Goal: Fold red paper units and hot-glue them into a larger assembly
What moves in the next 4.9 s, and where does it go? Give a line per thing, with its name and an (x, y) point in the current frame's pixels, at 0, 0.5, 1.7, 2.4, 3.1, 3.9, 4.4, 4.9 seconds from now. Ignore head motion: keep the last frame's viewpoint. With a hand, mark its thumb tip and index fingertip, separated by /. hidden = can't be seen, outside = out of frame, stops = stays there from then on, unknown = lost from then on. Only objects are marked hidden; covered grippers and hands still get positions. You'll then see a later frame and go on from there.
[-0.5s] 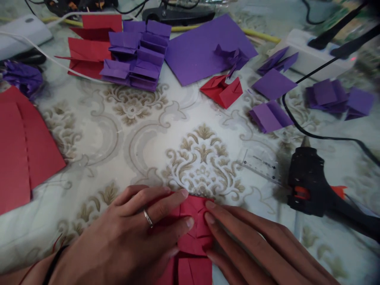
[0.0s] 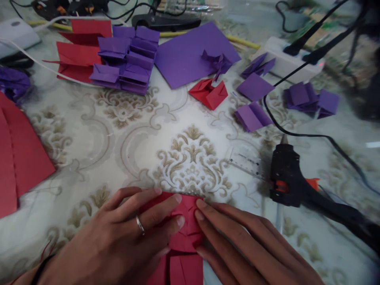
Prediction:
red folded paper assembly: (171, 249) (173, 250) (165, 251) (163, 258) (164, 253) (163, 266) (167, 277) (169, 269)
left hand: (162, 230)/(185, 223) (158, 232)/(185, 224) (164, 244)/(188, 230) (166, 246)/(189, 233) (164, 250)/(174, 242) (161, 247)/(184, 239) (160, 251)/(183, 239) (162, 244)/(181, 238)
right hand: (207, 239)/(195, 219) (214, 222)/(194, 203) (206, 187)/(203, 195) (198, 221)/(190, 224) (202, 222)/(194, 233) (232, 237)/(235, 257) (263, 209)/(262, 224) (201, 231)/(187, 212)

